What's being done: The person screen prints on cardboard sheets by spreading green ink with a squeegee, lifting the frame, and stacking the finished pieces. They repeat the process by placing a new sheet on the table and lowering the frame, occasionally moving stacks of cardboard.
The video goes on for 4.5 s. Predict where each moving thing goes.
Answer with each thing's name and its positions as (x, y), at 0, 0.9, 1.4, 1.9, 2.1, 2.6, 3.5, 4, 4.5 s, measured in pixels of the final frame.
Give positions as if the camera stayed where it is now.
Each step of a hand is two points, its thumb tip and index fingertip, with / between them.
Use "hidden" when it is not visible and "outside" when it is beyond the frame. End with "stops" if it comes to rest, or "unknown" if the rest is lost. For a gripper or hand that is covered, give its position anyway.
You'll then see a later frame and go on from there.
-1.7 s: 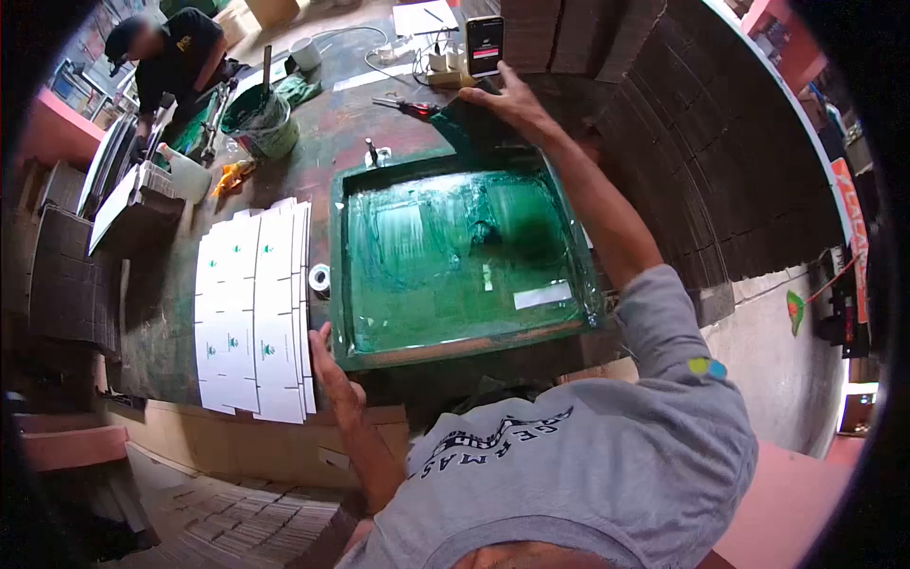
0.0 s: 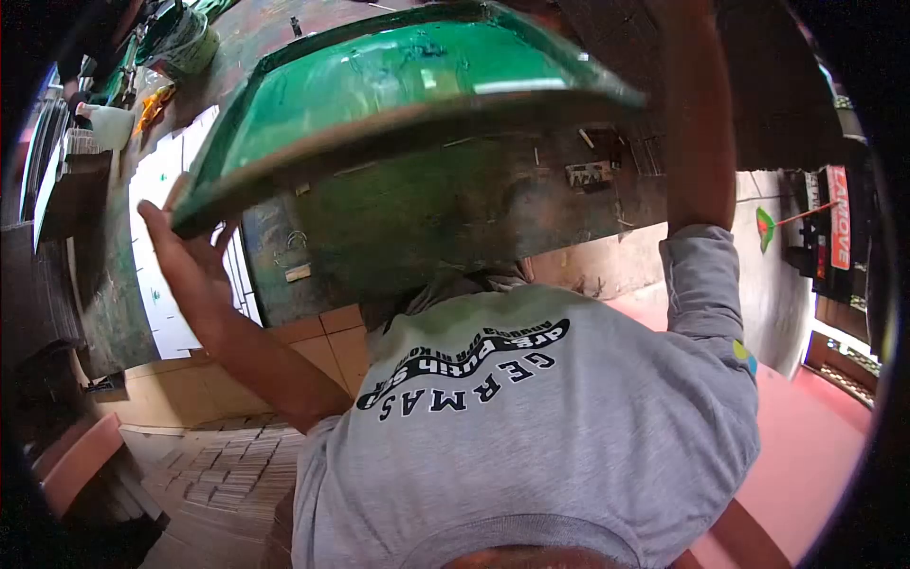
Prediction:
dark ink-stained squeegee: hidden (461, 99) (436, 29) (459, 96) (462, 114) (455, 70) (329, 151) (307, 111) (387, 84)

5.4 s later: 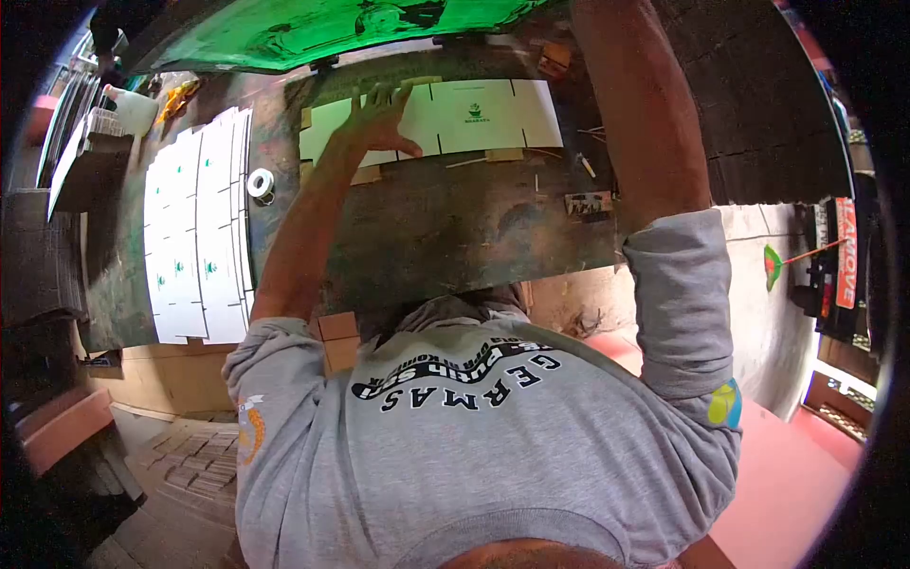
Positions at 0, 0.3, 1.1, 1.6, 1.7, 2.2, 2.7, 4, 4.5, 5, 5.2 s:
green screen printing frame: (355, 26) (346, 34) (428, 18) (380, 22) (368, 23) (363, 27) (410, 4) outside outside (374, 143) (407, 149)
dark ink-stained squeegee: hidden hidden hidden hidden hidden hidden hidden outside outside (442, 98) (444, 79)
white die-cut cardboard sheet: (434, 119) (429, 121) (428, 137) (425, 117) (427, 122) (428, 122) (426, 162) (214, 239) (219, 232) stops
left hand: (421, 158)/(407, 84) (415, 157)/(408, 76) (417, 128)/(417, 99) (410, 95)/(408, 66) (409, 104)/(408, 75) (418, 122)/(410, 77) (347, 175)/(339, 157) (218, 198)/(224, 192) (238, 173)/(249, 166) (185, 258)/(237, 216) (254, 237)/(277, 233)

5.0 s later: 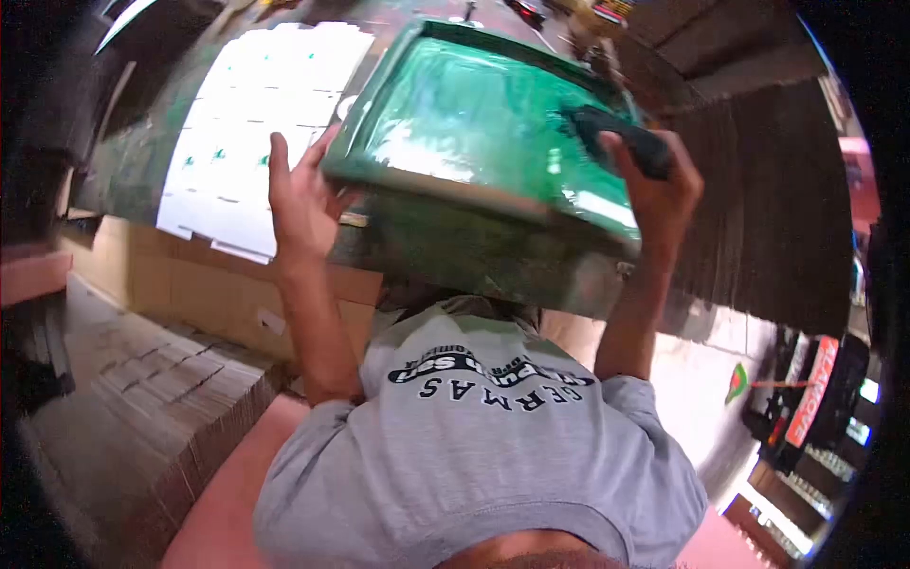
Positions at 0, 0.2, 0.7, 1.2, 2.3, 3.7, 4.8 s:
green screen printing frame: (491, 131) (503, 150) (503, 150) (503, 150) (503, 150) (522, 88) (610, 58)
dark ink-stained squeegee: (619, 139) (603, 118) (583, 134) (589, 106) (447, 123) (669, 75) hidden
white die-cut cardboard sheet: (545, 128) (545, 128) (545, 128) (545, 128) (545, 128) (545, 128) (571, 154)
left hand: (274, 139)/(346, 128) (344, 159)/(360, 167) (373, 164)/(356, 174) (368, 148)/(358, 163) (346, 159)/(347, 166) (269, 0)/outside (522, 123)/(523, 102)
right hand: (608, 135)/(638, 131) (596, 113)/(617, 106) (570, 135)/(592, 123) (577, 116)/(597, 104) (432, 124)/(454, 114) (680, 70)/(696, 48) unknown

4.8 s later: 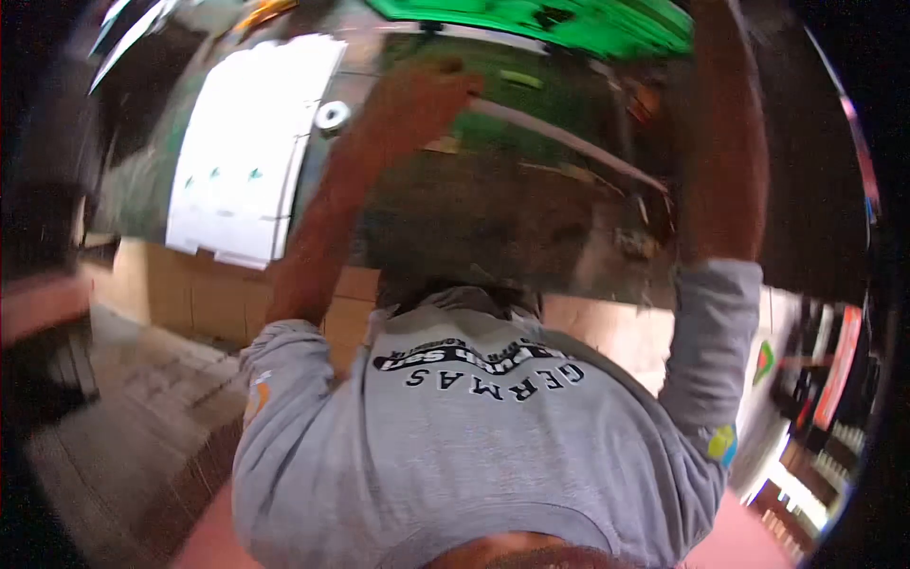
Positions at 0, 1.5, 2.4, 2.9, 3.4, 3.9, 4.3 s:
green screen printing frame: (547, 20) outside (493, 136) stops
dark ink-stained squeegee: hidden outside (559, 65) (563, 69) (563, 61) stops
white die-cut cardboard sheet: (533, 128) (267, 148) stops
left hand: (473, 104)/(474, 83) (241, 94)/(268, 78) (316, 164)/(319, 165) (343, 163)/(329, 161) (562, 85)/(552, 53) unknown

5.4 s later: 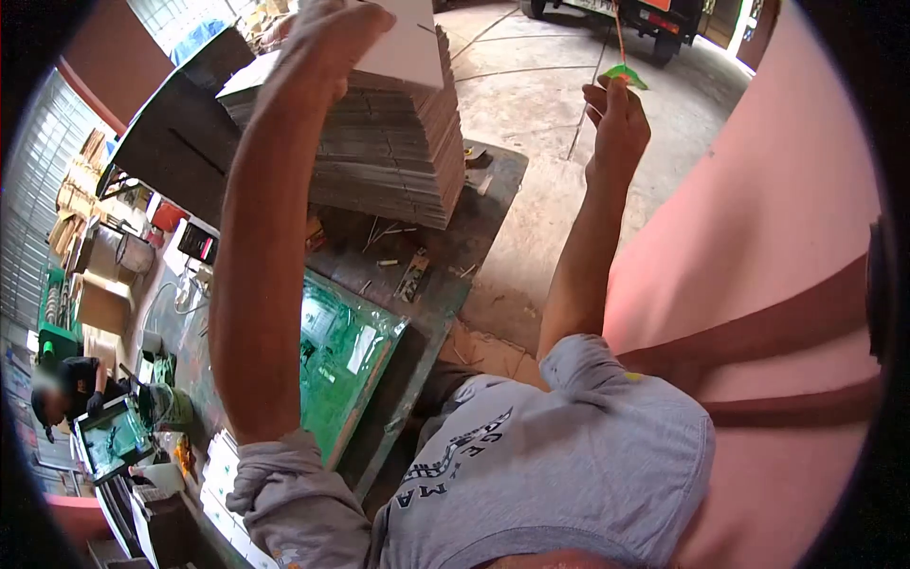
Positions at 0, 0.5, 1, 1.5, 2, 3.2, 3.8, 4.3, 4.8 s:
green screen printing frame: (316, 356) (316, 356) (316, 356) (316, 356) (316, 356) (316, 356) (316, 356) (312, 376) (265, 365)
bundle of blank cardboard sheets: (381, 43) (493, 61) (255, 388) (331, 511) (342, 477) (332, 463) (337, 464) (357, 451) (322, 425)
left hand: (373, 25)/(348, 24) (462, 106)/(444, 71) (307, 455)/(283, 443) (311, 563)/(297, 542) (301, 540)/(293, 523) (300, 526)/(304, 507) (297, 528)/(301, 506) (298, 486)/(308, 488) (220, 496)/(227, 488)
right hand: (616, 82)/(597, 80) (562, 87)/(540, 78) (329, 376)/(315, 317) (373, 443)/(333, 439) (388, 444)/(346, 416) (376, 341)/(371, 339) (368, 456)/(332, 434) (401, 430)/(373, 405) (369, 393)/(347, 362)

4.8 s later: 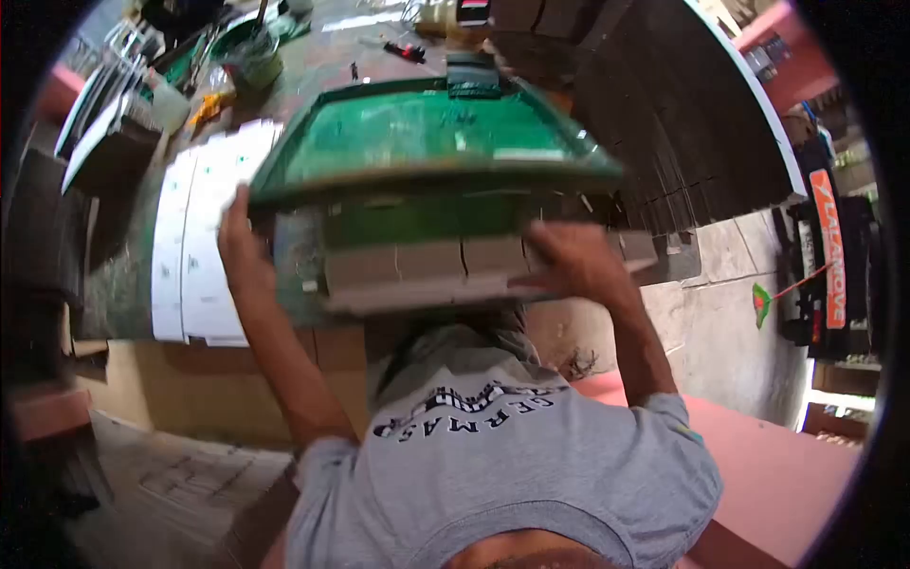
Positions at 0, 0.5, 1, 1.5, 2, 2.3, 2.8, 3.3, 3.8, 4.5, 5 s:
green screen printing frame: (434, 135) (432, 68) (456, 63) (482, 58) (366, 69) (308, 83) (558, 72) (546, 77) (517, 75) stops
bundle of blank cardboard sheets: (476, 263) (407, 162) (414, 154) (420, 148) (442, 147) (446, 145) (439, 151) (436, 153) (426, 158) stops
left hand: (240, 187)/(253, 185) (212, 52)/(228, 90) unknown
right hand: (524, 282)/(538, 240) (461, 134)/(461, 94) unknown

